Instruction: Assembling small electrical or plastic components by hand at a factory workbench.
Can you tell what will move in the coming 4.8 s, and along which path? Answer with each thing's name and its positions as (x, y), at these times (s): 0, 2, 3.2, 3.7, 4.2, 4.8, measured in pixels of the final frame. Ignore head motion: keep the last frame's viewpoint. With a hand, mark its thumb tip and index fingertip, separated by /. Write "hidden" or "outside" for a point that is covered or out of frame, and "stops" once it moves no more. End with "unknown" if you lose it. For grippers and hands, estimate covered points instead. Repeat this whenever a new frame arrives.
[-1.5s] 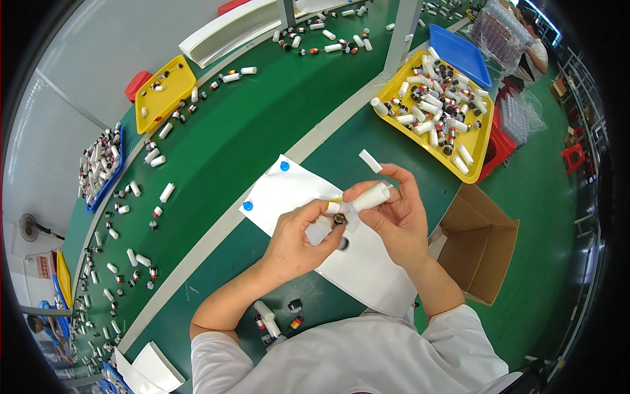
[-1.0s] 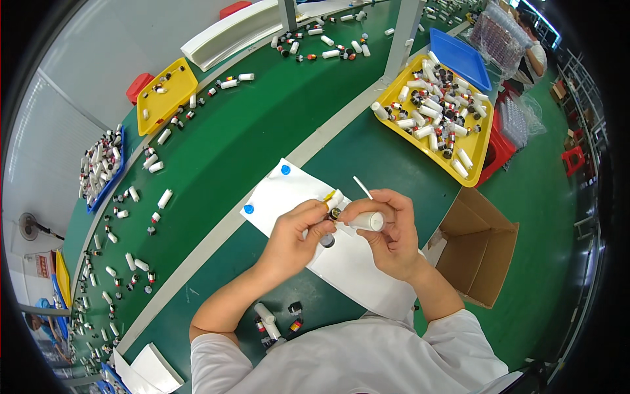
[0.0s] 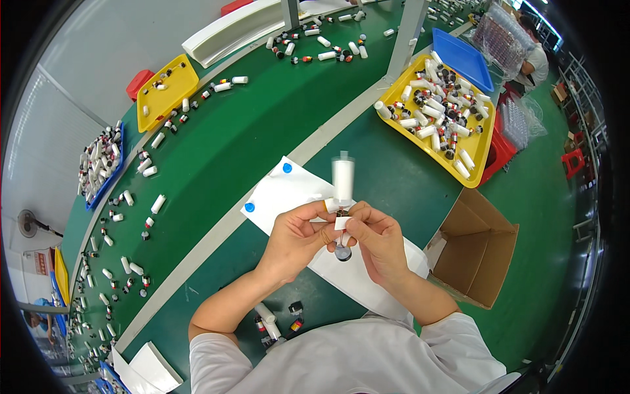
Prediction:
white cylinder component with wired black cap: (343, 192) (150, 238) stops
white cylinder component with wired black cap: hidden (295, 310) (294, 310) (276, 260) (306, 272) (176, 179)
small white adhesive strip: hidden (327, 207) (363, 221) (321, 277) hidden hidden
left hand: (340, 230)/(344, 207) (306, 294)/(299, 237) (293, 289)/(308, 268) (304, 285)/(315, 255) (307, 274)/(312, 265) (182, 199)/(170, 193)
right hand: (350, 226)/(349, 226) (321, 279)/(337, 224) (327, 287)/(368, 235) (326, 284)/(331, 279) (313, 269)/(321, 262) (341, 261)/(338, 254)

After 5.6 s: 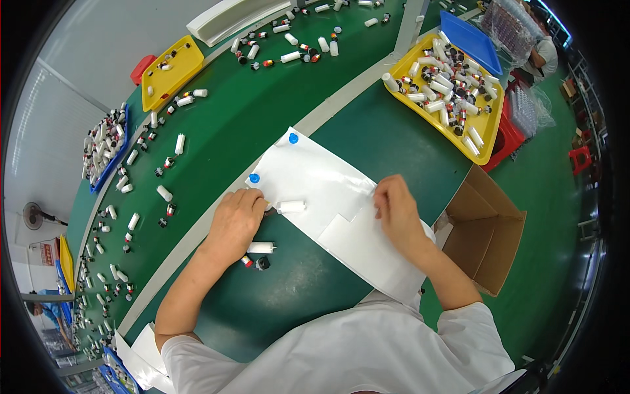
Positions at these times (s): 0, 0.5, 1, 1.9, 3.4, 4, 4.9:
white cylinder component with wired black cap: (285, 207) (344, 224) (338, 218) (363, 239) (157, 199) stops
white cylinder component with wired black cap: (259, 250) (259, 250) (259, 250) (259, 250) (364, 212) (333, 217) (331, 178)
small white adhesive strip: hidden (337, 192) (344, 163) hidden hidden hidden hidden
left hand: (263, 215)/(264, 207) (321, 232)/(313, 221) (328, 236)/(341, 224) (333, 247)/(339, 236) (337, 213)/(325, 202) (327, 223)/(342, 216) (338, 212)/(343, 191)
right hand: (374, 207)/(374, 198) (344, 240)/(350, 201) (350, 216)/(356, 188) (335, 248)/(338, 235) (361, 223)/(363, 204) (358, 210)/(351, 188) (364, 198)/(371, 199)

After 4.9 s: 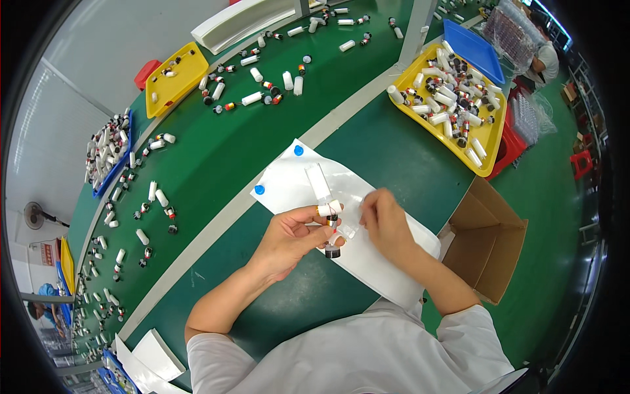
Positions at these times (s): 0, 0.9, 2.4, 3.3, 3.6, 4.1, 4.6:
white cylinder component with wired black cap: (323, 199) (323, 244) (164, 196) stops
white cylinder component with wired black cap: (247, 100) (247, 100) (316, 198) (344, 199) (345, 211) (362, 205) (376, 197)
small white adhesive strip: hidden hidden hidden (364, 172) (343, 180) hidden hidden
left hand: (332, 229)/(338, 207) (303, 233)/(315, 224) (314, 194)/(319, 183) (347, 222)/(343, 199) (341, 230)/(331, 205) (345, 226)/(337, 206) (350, 211)/(347, 204)
right hand: (360, 213)/(367, 214) (344, 244)/(340, 221) (349, 233)/(344, 223) (362, 197)/(370, 183) (349, 221)/(359, 184) (356, 214)/(370, 183) (359, 205)/(380, 171)

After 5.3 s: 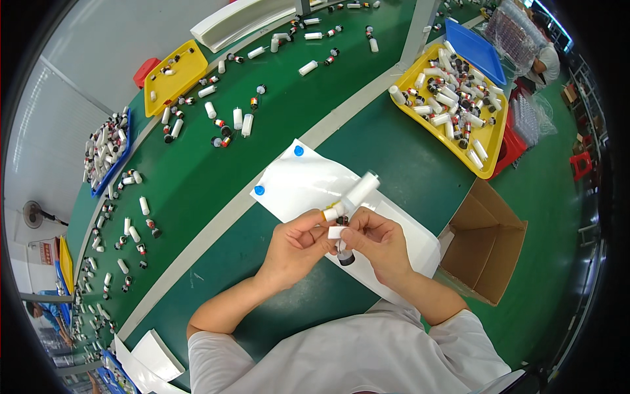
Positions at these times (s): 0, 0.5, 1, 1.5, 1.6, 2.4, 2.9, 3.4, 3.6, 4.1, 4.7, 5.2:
white cylinder component with wired black cap: (354, 199) (342, 213) (303, 218) (192, 199) (175, 196) stops
white cylinder component with wired black cap: (237, 119) (237, 119) (237, 119) (237, 119) (237, 119) (335, 191) (370, 196) (373, 191) (367, 188) (357, 184) (384, 250) (250, 207)
small white adhesive strip: (338, 232) (329, 242) (306, 228) hidden hidden hidden hidden hidden hidden hidden hidden hidden
small white adhesive strip: hidden hidden hidden hidden hidden (367, 193) (373, 176) (392, 196) (399, 204) (367, 218) hidden hidden
left hand: (336, 237)/(342, 212) (324, 232)/(330, 221) (303, 224)/(302, 208) (202, 175)/(195, 159) (221, 161)/(213, 147) (326, 199)/(328, 177) (343, 213)/(342, 195) (344, 211)/(357, 204) (338, 203)/(352, 196) (353, 221)/(358, 203) (377, 235)/(387, 223) (195, 167)/(181, 148)
right hand: (345, 236)/(348, 235) (334, 231)/(336, 219) (352, 240)/(344, 227) (370, 240)/(365, 235) (372, 243)/(365, 237) (378, 199)/(376, 193) (364, 223)/(371, 190) (383, 196)/(400, 182) (398, 210)/(407, 209) (382, 219)/(382, 224) (384, 230)/(390, 221) (372, 211)/(365, 199)

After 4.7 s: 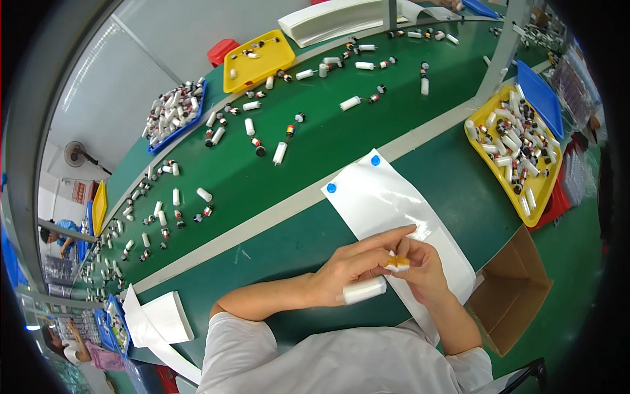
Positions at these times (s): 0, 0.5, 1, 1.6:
white cylinder component with wired black cap: (370, 286) (272, 218) (215, 172) (215, 172)
white cylinder component with wired black cap: (282, 149) (282, 149) (296, 136) (374, 237)
left hand: (382, 268)/(394, 259) (236, 162)/(225, 141) (284, 143)/(280, 122) (358, 256)/(366, 225)
right hand: (391, 265)/(400, 257) (388, 243)/(384, 230) (383, 265)/(382, 259) (383, 251)/(403, 221)

